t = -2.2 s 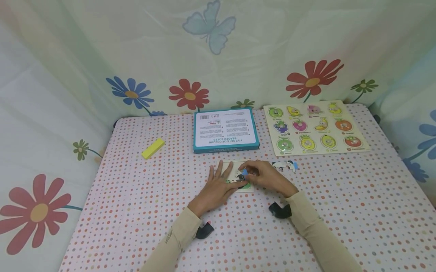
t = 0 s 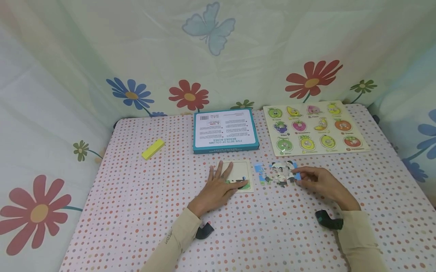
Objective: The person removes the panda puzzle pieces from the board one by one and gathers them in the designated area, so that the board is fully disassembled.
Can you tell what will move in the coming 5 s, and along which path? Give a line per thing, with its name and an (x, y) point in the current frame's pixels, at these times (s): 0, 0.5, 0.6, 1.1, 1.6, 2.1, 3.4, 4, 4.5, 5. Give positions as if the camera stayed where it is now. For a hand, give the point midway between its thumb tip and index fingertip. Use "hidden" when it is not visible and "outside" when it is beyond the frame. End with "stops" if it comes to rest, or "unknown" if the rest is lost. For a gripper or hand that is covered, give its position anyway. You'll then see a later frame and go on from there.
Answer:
right hand: (305, 176) (305, 176) (306, 177) (307, 174) (300, 166) (251, 168) (242, 171) (242, 171) (240, 173) (238, 174)

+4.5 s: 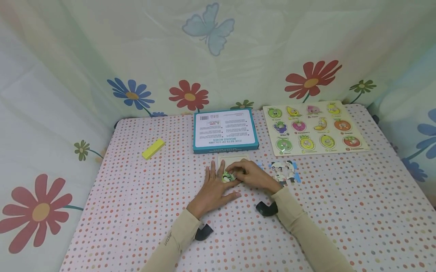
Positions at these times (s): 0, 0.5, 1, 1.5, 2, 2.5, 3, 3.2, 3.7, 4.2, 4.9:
light green corner puzzle piece: (228, 178) (227, 177) (227, 177) (227, 176) (236, 170) (259, 174) (268, 187) (268, 190) (268, 196) stops
right hand: (239, 172) (237, 174) (237, 173) (237, 172) (247, 164) (272, 169) (281, 182) (281, 187) (278, 191) stops

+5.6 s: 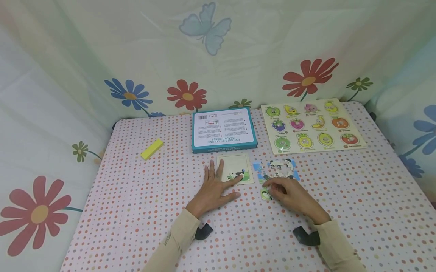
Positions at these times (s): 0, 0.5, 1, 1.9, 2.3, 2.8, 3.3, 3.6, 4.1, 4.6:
right hand: (276, 187) (258, 173) (244, 171) (245, 173) (244, 173) (244, 173) (244, 172) (242, 174) (241, 174) (248, 166)

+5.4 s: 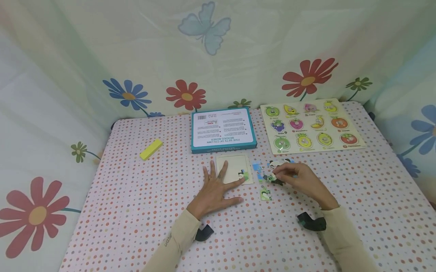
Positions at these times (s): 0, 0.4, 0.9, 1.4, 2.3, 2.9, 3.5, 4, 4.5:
black and green panda puzzle piece: (275, 178) (283, 189) (283, 193) stops
right hand: (284, 175) (293, 187) (292, 190) (290, 191) (288, 188) (270, 172) (252, 172) stops

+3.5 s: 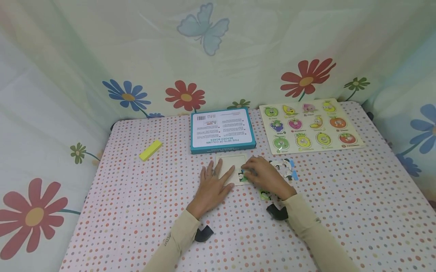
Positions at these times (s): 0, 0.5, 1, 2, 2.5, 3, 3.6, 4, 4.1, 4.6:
green panda corner puzzle piece: (243, 176) (243, 176) (243, 176) (240, 173) (251, 167) (289, 174) (297, 189) stops
right hand: (252, 172) (252, 173) (252, 173) (249, 173) (262, 166) (299, 173) (306, 187) stops

